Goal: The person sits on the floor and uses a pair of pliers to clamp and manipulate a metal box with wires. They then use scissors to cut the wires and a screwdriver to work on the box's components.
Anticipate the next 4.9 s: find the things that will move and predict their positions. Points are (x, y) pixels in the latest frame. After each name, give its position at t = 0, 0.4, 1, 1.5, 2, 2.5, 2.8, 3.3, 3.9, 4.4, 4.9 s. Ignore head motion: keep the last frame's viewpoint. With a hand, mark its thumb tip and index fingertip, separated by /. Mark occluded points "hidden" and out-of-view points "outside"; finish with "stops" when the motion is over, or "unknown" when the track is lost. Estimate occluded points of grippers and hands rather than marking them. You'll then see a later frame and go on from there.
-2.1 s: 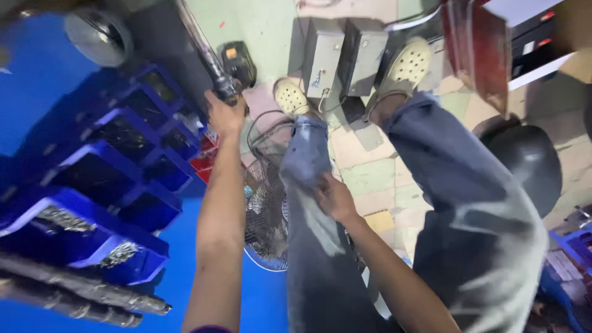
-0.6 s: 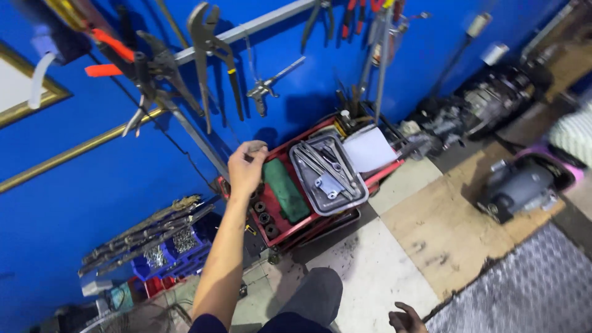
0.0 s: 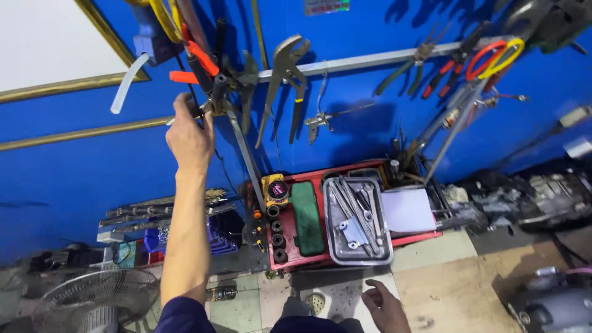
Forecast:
silver locking pliers: (246, 88) (255, 130) (351, 262) outside outside outside outside outside outside outside outside
left hand: (208, 110)/(191, 100) (228, 150)/(188, 127) (329, 284)/(307, 265) outside outside outside outside outside outside outside outside
right hand: (365, 296)/(367, 285) (324, 247)/(327, 224) (350, 267)/(354, 265) outside outside outside outside outside outside outside outside

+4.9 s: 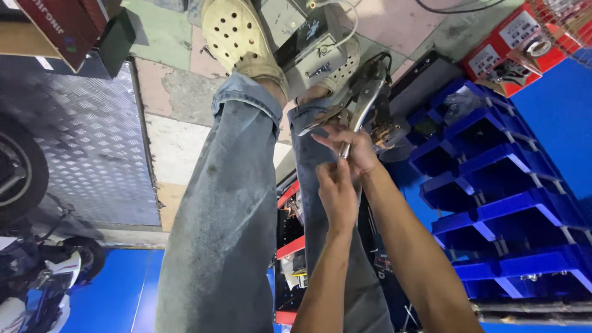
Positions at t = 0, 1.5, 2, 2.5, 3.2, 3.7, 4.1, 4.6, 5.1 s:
silver locking pliers: (356, 109) (341, 115) (342, 115) (338, 114) (340, 102) (334, 86) (326, 84) stops
left hand: (342, 165)/(338, 169) (344, 167)/(355, 183) (360, 169)/(352, 174) (356, 169)/(347, 175) (342, 120)/(318, 125) (348, 88)/(340, 104) (340, 85)/(342, 96) (340, 64)/(338, 84) (326, 52)/(327, 79)
right hand: (328, 138)/(331, 120) (326, 129)/(324, 132) (321, 138)/(325, 137) (319, 138)/(323, 140) (338, 136)/(334, 131) (345, 139)/(335, 127) (339, 138)/(334, 130) (320, 110)/(323, 110) (327, 116)/(331, 114)

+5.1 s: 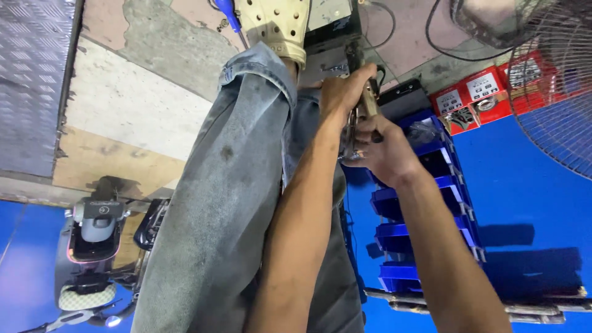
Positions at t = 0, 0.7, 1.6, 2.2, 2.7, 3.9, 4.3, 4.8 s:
silver locking pliers: (363, 94) (366, 91) (365, 84) (367, 83) (363, 123) (334, 155) (320, 128) (279, 152)
left hand: (389, 71)/(361, 89) (380, 66)/(362, 86) (382, 64)/(360, 81) (390, 83)/(381, 100) (375, 77)/(373, 83) (334, 124)/(319, 133) (322, 107)/(304, 114) (311, 68)/(292, 50)
right hand: (360, 129)/(352, 124) (369, 126)/(357, 122) (364, 121)/(352, 118) (369, 106)/(374, 106) (344, 109)/(349, 120) (360, 152)/(355, 157) (328, 127)/(303, 133) (279, 142)/(271, 139)

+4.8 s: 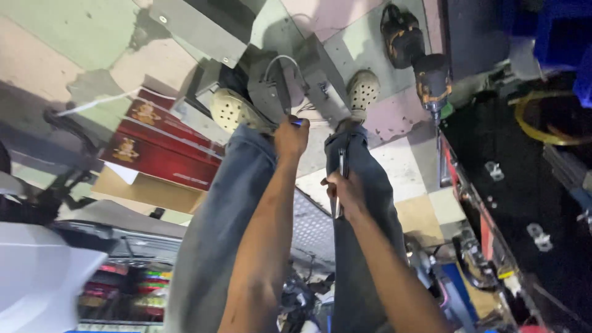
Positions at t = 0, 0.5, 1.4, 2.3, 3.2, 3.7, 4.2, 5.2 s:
silver locking pliers: (340, 178) (383, 170) (406, 231) (404, 230) (357, 224) (353, 223) stops
grey metal battery box with white wire: (321, 83) (320, 78) (368, 165) (362, 191) stops
left hand: (306, 117)/(296, 120) (345, 93)/(305, 100) (376, 187)/(359, 175) (360, 212)/(359, 205) (348, 213)/(352, 222) (351, 220)/(351, 223) (350, 217)/(350, 222) (357, 247)/(338, 223)
right hand: (327, 175)/(329, 175) (370, 186)/(374, 186) (397, 247)/(391, 243) (402, 243)/(400, 245) (356, 249)/(347, 233) (355, 246)/(344, 228) (352, 244)/(342, 225) (351, 217)/(342, 214)

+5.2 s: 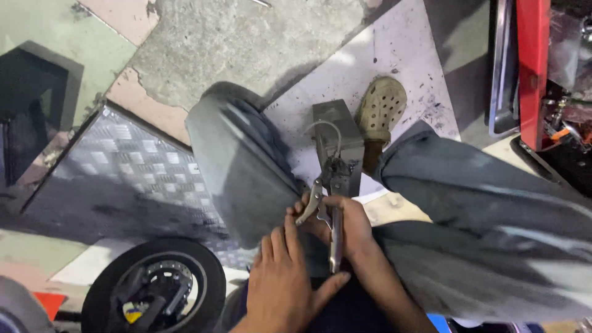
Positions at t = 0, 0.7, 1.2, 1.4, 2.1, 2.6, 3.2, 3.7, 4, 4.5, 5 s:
silver locking pliers: (331, 205) (342, 206) (334, 201) (337, 202) (327, 220) (328, 218) (328, 222) (330, 227) (330, 229) (323, 223) (331, 223)
left hand: (347, 276)/(287, 217) (354, 268)/(311, 212) (349, 249)/(324, 229) (360, 257)/(332, 238) (336, 260)/(324, 252) (301, 258)/(289, 257) (341, 285)/(319, 292) (334, 283)/(322, 278) (324, 269)/(342, 296) (327, 274)/(313, 290) (352, 302)/(305, 250)
right hand: (326, 202)/(305, 198) (324, 180)/(312, 184) (318, 180)/(311, 191) (316, 181)/(317, 187) (310, 192)/(309, 199) (305, 222)/(300, 219) (309, 228)/(306, 220) (312, 228)/(307, 220) (312, 229)/(308, 223) (307, 219)/(296, 211) (310, 202)/(300, 201)

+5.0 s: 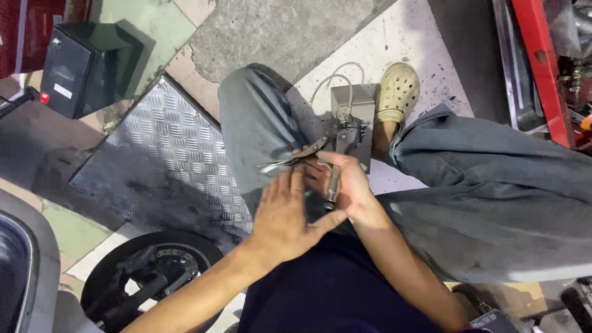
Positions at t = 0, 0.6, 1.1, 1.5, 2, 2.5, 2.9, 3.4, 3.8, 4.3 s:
silver locking pliers: (331, 157) (333, 152) (332, 146) (327, 140) (327, 137) (334, 142) (331, 149) (331, 139) (332, 158) (367, 179)
grey metal battery box with white wire: (352, 123) (352, 123) (352, 123) (352, 123) (352, 123) (352, 123) (352, 123) (352, 123) (350, 124) (358, 134)
left hand: (345, 220)/(301, 164) (348, 202)/(303, 146) (329, 200)/(301, 138) (324, 191)/(301, 126) (330, 190)/(310, 125) (346, 185)/(297, 140) (345, 186)/(306, 158) (336, 165)/(325, 160) (347, 160)/(327, 158) (380, 163)/(388, 177)
right hand: (315, 151)/(306, 153) (326, 143)/(314, 145) (323, 140)/(313, 141) (323, 131)/(310, 133) (317, 119)/(314, 129) (321, 124)/(314, 133) (319, 129)/(314, 137) (316, 122)/(318, 132) (315, 142)/(324, 149) (345, 146)/(354, 148)

